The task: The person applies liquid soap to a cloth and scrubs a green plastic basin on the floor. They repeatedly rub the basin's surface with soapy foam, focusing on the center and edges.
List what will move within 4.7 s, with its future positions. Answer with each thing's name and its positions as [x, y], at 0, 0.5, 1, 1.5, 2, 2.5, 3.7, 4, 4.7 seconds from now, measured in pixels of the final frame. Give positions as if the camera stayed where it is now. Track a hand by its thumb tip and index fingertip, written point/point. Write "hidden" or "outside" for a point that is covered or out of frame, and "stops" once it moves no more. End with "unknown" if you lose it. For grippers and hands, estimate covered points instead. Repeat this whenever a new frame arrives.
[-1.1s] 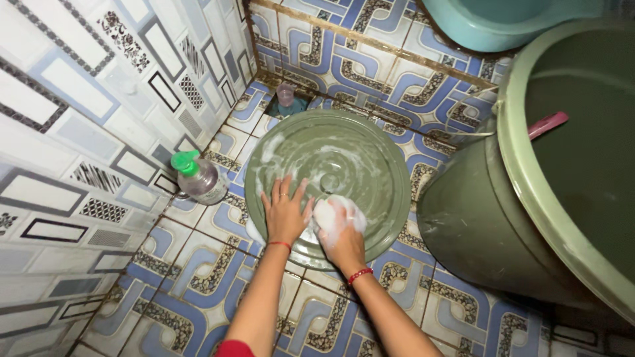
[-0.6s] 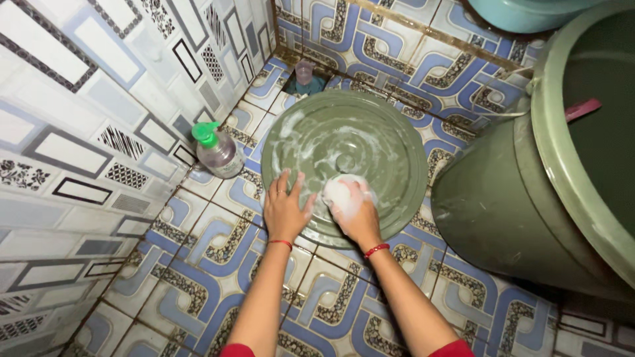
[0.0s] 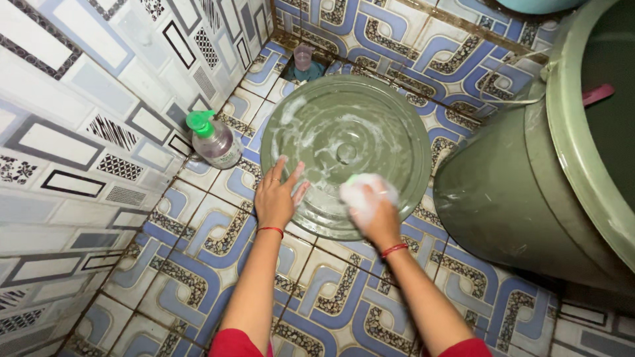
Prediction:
soapy white scrubbing cloth: [364, 193] [405, 157] [402, 165] [344, 185] [364, 185] [407, 144] [345, 191] [332, 191] [396, 156]
left hand: [306, 184]/[302, 163] [308, 183]/[304, 162] [308, 175]/[304, 153] [319, 185]/[312, 157] [318, 183]/[311, 157] [319, 182]/[313, 157] [317, 184]/[311, 156] [309, 192]/[311, 156] [321, 182]/[312, 155]
right hand: [352, 206]/[356, 186] [390, 163]/[394, 148] [388, 171]/[397, 153] [333, 199]/[338, 173] [352, 198]/[356, 175] [393, 149]/[406, 131] [333, 205]/[339, 179] [321, 209]/[324, 181] [383, 165]/[394, 144]

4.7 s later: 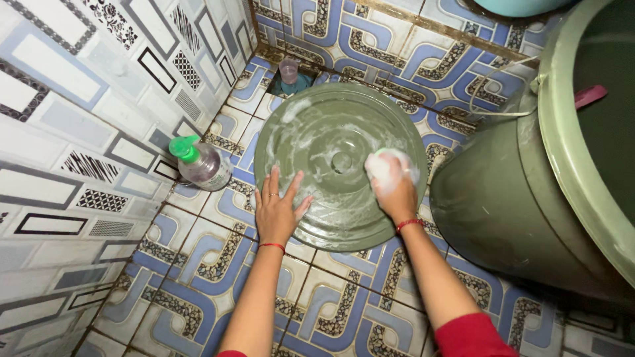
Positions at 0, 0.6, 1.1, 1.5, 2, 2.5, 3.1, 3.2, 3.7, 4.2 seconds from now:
soapy white scrubbing cloth: [387, 168] [392, 139] [387, 177] [354, 196] [380, 172] [393, 130] [342, 123] [346, 122] [394, 123] [406, 146]
left hand: [312, 198]/[301, 172] [316, 196]/[300, 169] [319, 196]/[300, 167] [324, 194]/[299, 165] [330, 188]/[301, 162] [328, 188]/[305, 159] [327, 185]/[304, 158] stops
right hand: [375, 177]/[384, 155] [379, 149]/[388, 126] [373, 190]/[382, 167] [343, 211]/[349, 184] [367, 185]/[374, 161] [379, 140]/[390, 118] [332, 140]/[335, 115] [334, 138]/[340, 114] [380, 130]/[394, 112] [393, 155]/[410, 136]

